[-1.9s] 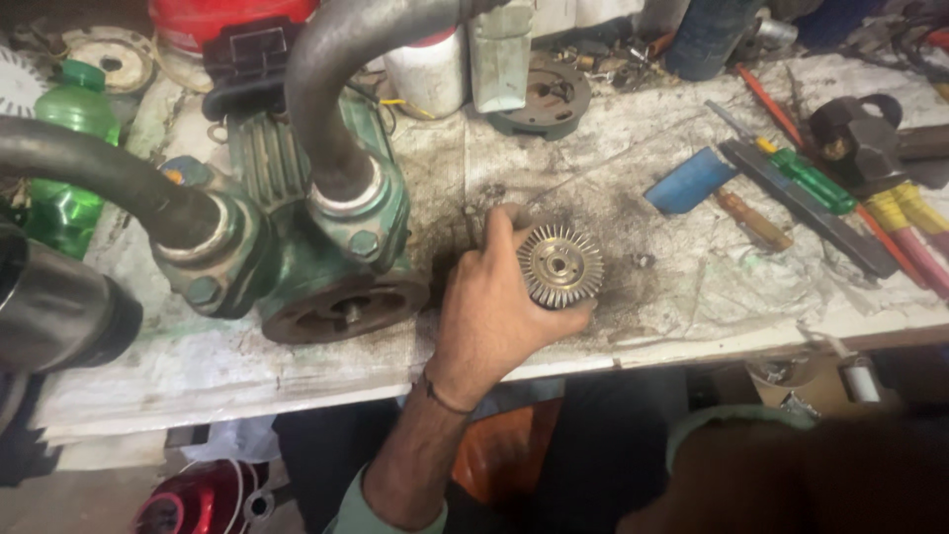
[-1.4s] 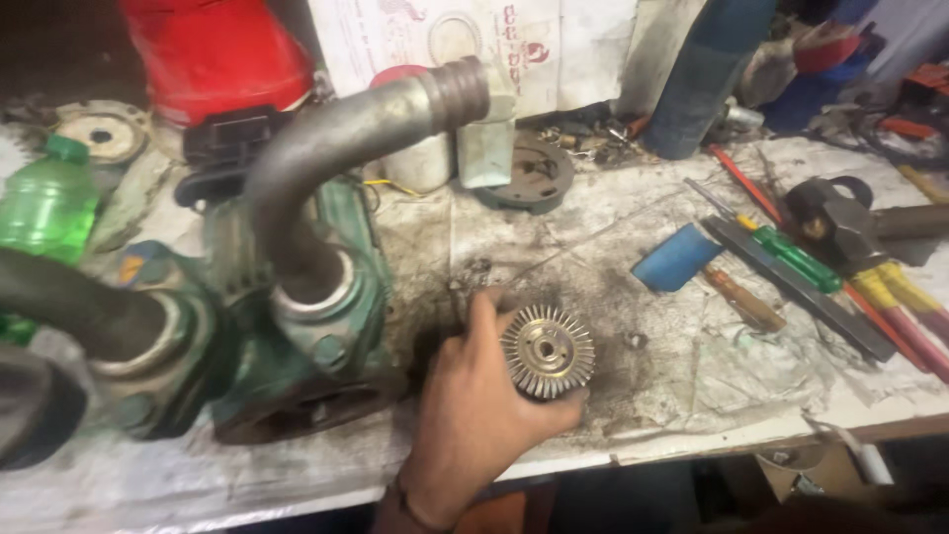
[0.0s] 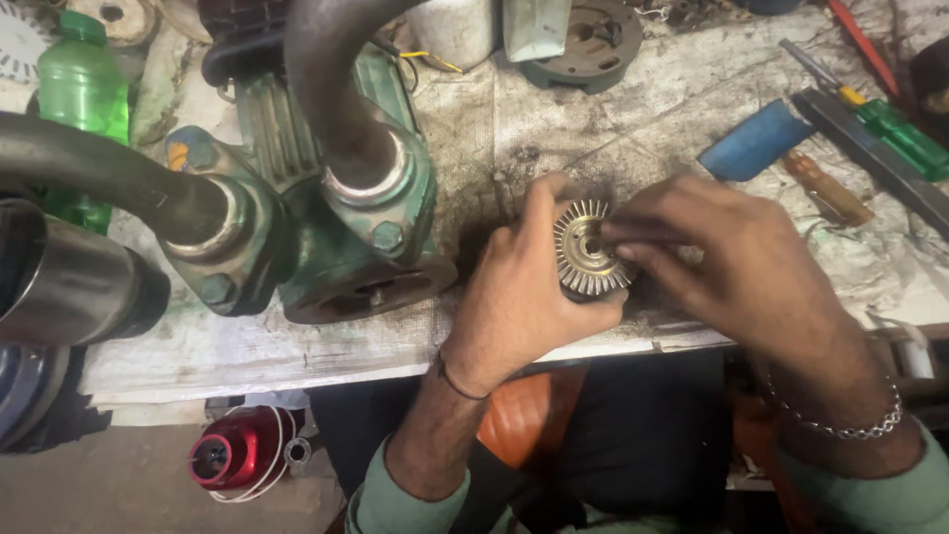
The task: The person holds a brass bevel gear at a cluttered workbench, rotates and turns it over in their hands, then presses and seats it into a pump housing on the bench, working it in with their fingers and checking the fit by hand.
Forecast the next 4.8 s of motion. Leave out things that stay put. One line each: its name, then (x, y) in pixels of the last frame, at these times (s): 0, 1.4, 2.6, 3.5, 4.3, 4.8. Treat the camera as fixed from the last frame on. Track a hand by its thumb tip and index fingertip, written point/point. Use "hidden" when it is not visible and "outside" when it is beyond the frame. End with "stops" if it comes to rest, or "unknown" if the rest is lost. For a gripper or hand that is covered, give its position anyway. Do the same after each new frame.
brass bevel gear (impeller): (593, 246) (589, 247) (612, 254) stops
left hand: (625, 294)/(571, 178) (631, 302)/(563, 180) (648, 300)/(585, 194) (648, 299)/(591, 199) (626, 292)/(507, 223) (405, 199)/(215, 274)
right hand: (625, 264)/(622, 236) (630, 257)/(612, 242) (678, 240)/(631, 221) (673, 244)/(626, 216) (639, 251)/(630, 215) (651, 246)/(639, 210)

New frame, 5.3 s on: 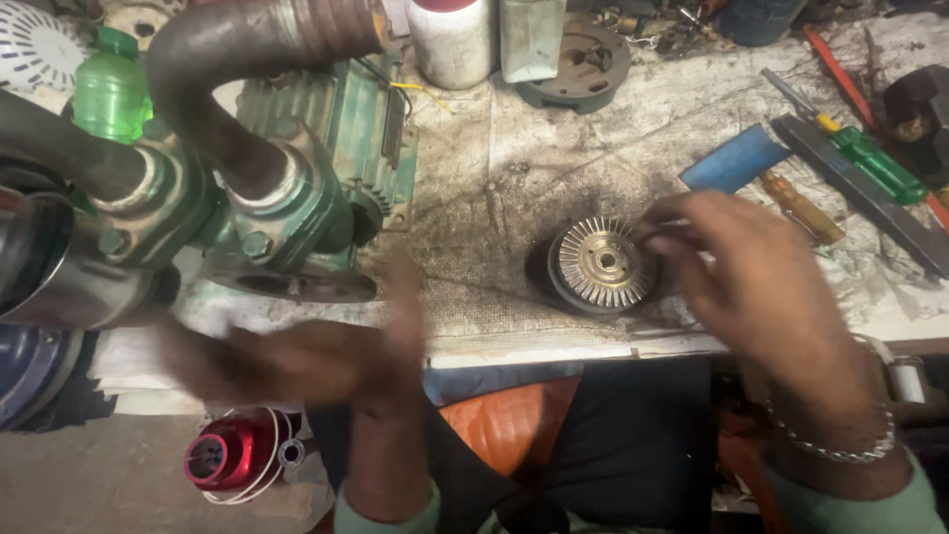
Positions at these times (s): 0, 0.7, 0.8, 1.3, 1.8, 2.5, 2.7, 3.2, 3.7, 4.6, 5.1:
brass bevel gear (impeller): (607, 263) (567, 259) (567, 259) (563, 262) (571, 263) stops
small folded piece of sandpaper: (657, 234) (632, 241) (617, 245) (635, 229) (620, 234) (574, 248) (577, 245) (571, 266) (578, 242) (568, 268) (571, 248)
left hand: (418, 257)/(239, 333) (595, 316)/(541, 168) (608, 313)/(536, 172) (591, 313)/(530, 182) (608, 315)/(522, 184) (610, 305)/(536, 200) (607, 304)/(536, 204) (601, 307)/(535, 217) (606, 307)/(537, 214) (604, 307)/(541, 214) (605, 309)/(544, 218)
right hand: (652, 251)/(647, 224) (641, 265)/(633, 228) (628, 262)/(623, 229) (641, 257)/(635, 209) (625, 252)/(618, 227) (584, 262)/(581, 240) (585, 262)/(583, 240) (574, 286)/(562, 258) (582, 266)/(579, 235) (580, 290)/(564, 260) (578, 269)/(583, 244)

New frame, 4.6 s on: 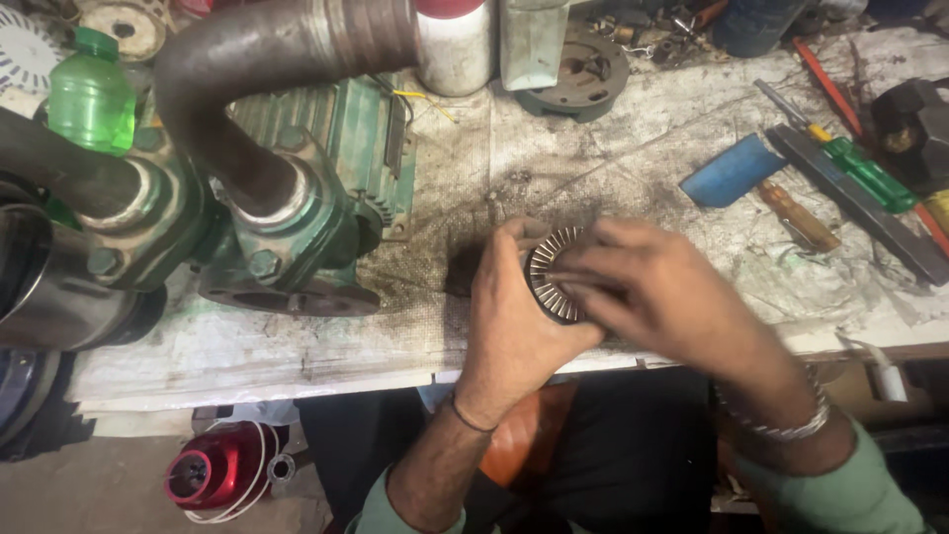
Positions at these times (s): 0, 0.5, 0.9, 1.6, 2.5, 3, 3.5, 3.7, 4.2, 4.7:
brass bevel gear (impeller): (566, 273) (568, 273) (570, 273) (574, 273) (620, 296) (605, 293) (594, 286) (593, 283) (593, 282) (589, 273)
small folded piece of sandpaper: (566, 276) (568, 256) (576, 267) (593, 272) (814, 200) (625, 273) (599, 279) (597, 268) (596, 268) (589, 287)
left hand: (604, 315)/(539, 222) (604, 317)/(542, 226) (602, 318)/(541, 225) (609, 320)/(541, 217) (649, 335)/(599, 241) (638, 335)/(580, 233) (641, 332)/(573, 227) (644, 330)/(569, 227) stops
right hand: (579, 298)/(562, 268) (576, 277)/(580, 251) (579, 282)/(571, 252) (604, 290)/(587, 271) (804, 185)/(801, 173) (631, 300)/(628, 270) (609, 309)/(606, 277) (601, 297)/(601, 265) (607, 295)/(596, 264) (596, 299)/(589, 269)

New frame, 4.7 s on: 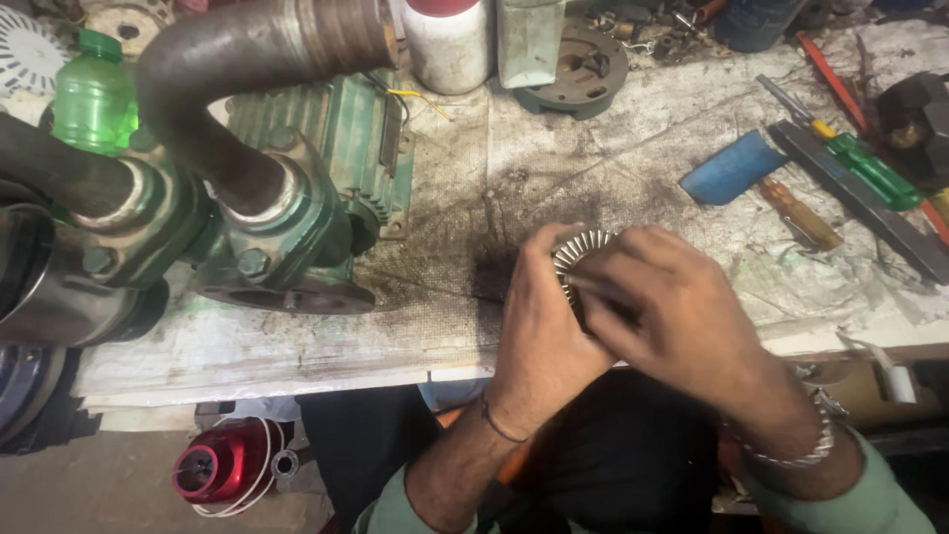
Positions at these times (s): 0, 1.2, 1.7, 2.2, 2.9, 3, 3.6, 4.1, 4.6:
small folded piece of sandpaper: (589, 285) (657, 226) (588, 261) (587, 254) (587, 253) (586, 277) (587, 262) (584, 277) (587, 261)
left hand: (646, 321)/(567, 221) (641, 305)/(559, 202) (641, 312)/(545, 208) (642, 305)/(541, 207) (649, 303)/(547, 212) stops
right hand: (595, 297)/(588, 267) (651, 248)/(647, 226) (592, 284)/(589, 257) (592, 287)/(587, 260) (596, 285)/(587, 258) (591, 295)/(580, 268) (593, 280)/(592, 255) (588, 294)/(583, 265) (591, 287)/(588, 258)

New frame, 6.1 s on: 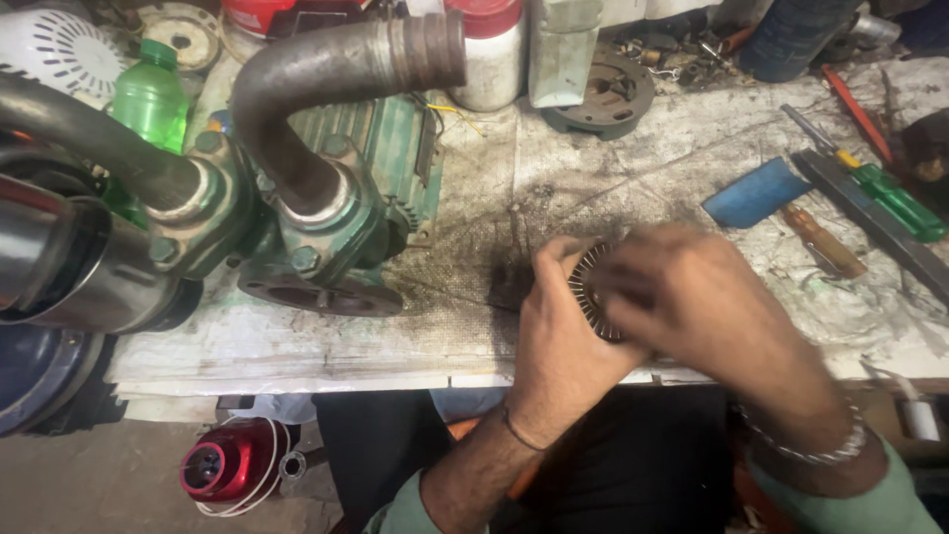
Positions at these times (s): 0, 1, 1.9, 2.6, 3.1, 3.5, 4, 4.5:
small folded piece of sandpaper: (608, 282) (607, 300) (597, 284) (627, 274) (600, 282) (599, 300) (602, 273) (599, 283)
left hand: (665, 320)/(577, 235) (666, 326)/(577, 238) (659, 324)/(574, 237) (649, 332)/(581, 233) (653, 342)/(574, 233) (658, 341)/(570, 230) (652, 333)/(576, 232) (658, 345)/(574, 233)
right hand: (608, 304)/(606, 273) (609, 311)/(592, 284) (610, 312)/(596, 280) (625, 296)/(623, 263) (606, 307)/(599, 277) (613, 325)/(593, 292) (611, 301)/(605, 277) (604, 304)/(598, 274)

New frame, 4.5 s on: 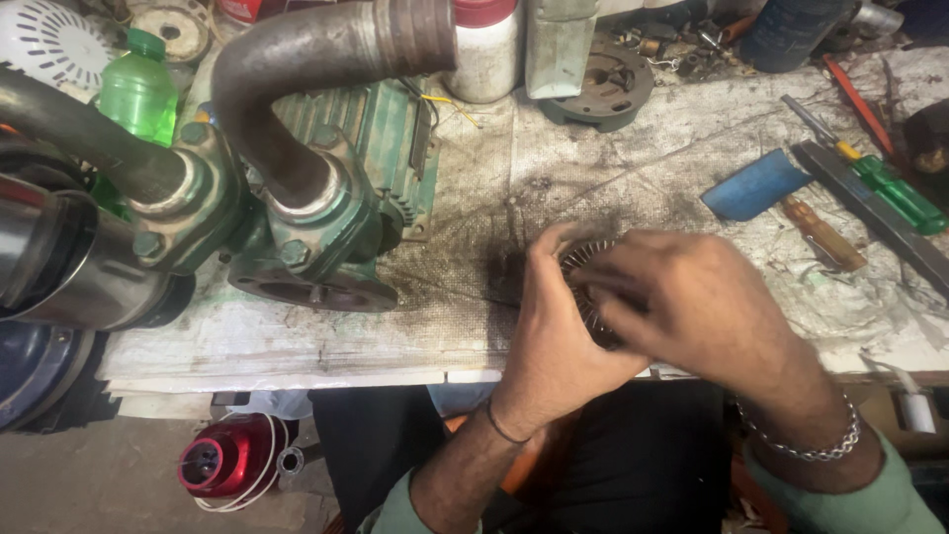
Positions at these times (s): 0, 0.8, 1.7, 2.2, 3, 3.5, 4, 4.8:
small folded piece of sandpaper: (596, 277) (601, 261) (605, 259) (603, 268) (604, 265) (602, 260) (605, 258) (599, 277)

